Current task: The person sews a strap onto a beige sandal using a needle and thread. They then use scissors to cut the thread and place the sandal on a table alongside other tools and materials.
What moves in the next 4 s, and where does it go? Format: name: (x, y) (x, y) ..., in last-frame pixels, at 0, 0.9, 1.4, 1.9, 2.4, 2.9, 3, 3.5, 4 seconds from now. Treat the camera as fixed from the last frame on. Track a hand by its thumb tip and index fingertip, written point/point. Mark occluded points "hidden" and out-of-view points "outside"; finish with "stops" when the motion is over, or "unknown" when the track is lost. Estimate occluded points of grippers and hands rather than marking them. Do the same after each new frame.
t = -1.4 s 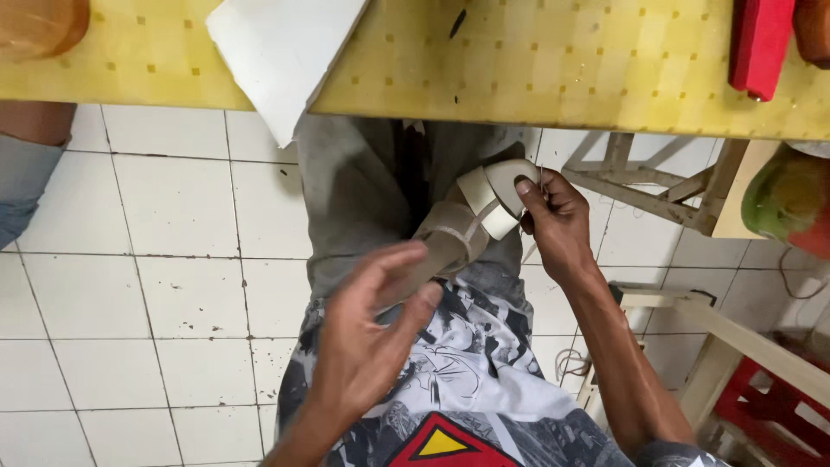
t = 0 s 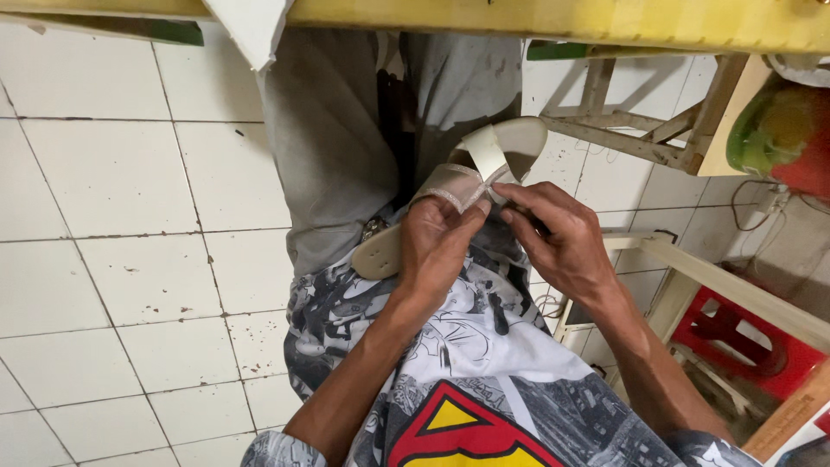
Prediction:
left hand: (492, 201)/(476, 232) (503, 209)/(498, 218) (507, 197)/(492, 222) (504, 204)/(491, 222) (505, 204)/(500, 210) (506, 200)/(497, 214) (510, 200)/(499, 219) (503, 209)/(497, 228) (489, 216)/(485, 232)
right hand: (508, 209)/(496, 184) (511, 209)/(497, 193) (510, 212)/(500, 190) (511, 208)/(497, 190) (515, 210)/(501, 192) (515, 212)/(495, 192) (515, 210)/(494, 190) (518, 213)/(502, 192) (512, 211)/(501, 203)

